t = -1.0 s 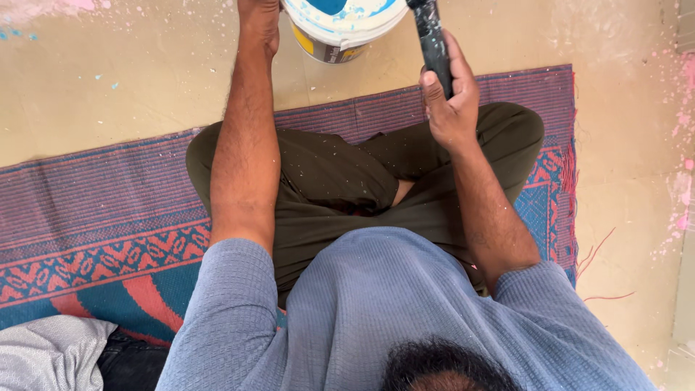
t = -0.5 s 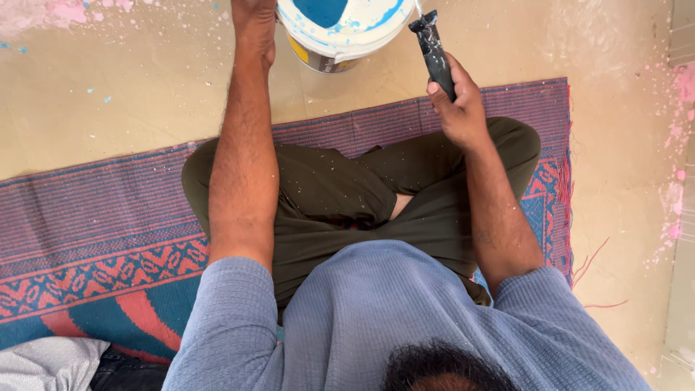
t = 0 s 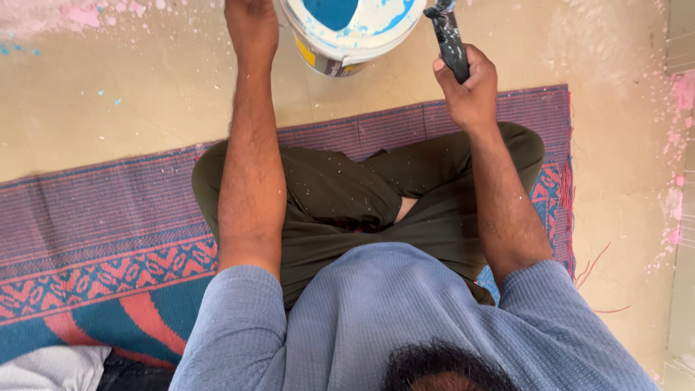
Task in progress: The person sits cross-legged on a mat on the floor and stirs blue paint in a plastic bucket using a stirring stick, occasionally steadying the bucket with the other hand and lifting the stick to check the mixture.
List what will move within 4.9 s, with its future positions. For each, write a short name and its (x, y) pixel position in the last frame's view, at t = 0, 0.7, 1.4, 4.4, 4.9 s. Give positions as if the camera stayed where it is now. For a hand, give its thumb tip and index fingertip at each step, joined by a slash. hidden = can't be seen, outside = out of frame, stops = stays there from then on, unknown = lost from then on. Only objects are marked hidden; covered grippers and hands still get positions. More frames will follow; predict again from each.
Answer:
paint roller with black handle: (448, 39) (432, 36) outside outside outside
right hand: (436, 62)/(445, 70) (421, 61)/(429, 61) (425, 28)/(418, 28) outside unknown

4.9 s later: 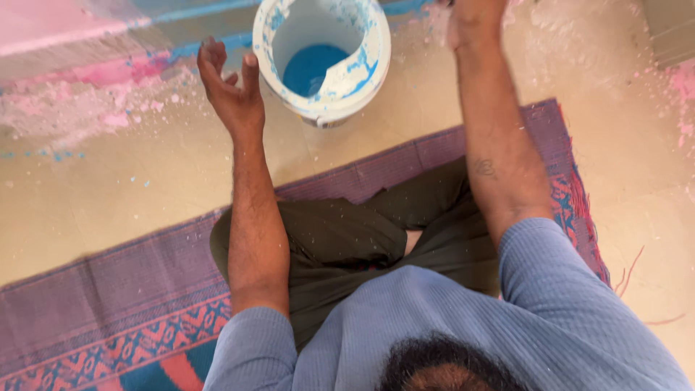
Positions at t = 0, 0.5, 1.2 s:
paint roller with black handle: (469, 6) (455, 0) (422, 24)
left hand: (253, 54)/(205, 38) (257, 56)/(211, 39) (256, 49)/(225, 38)

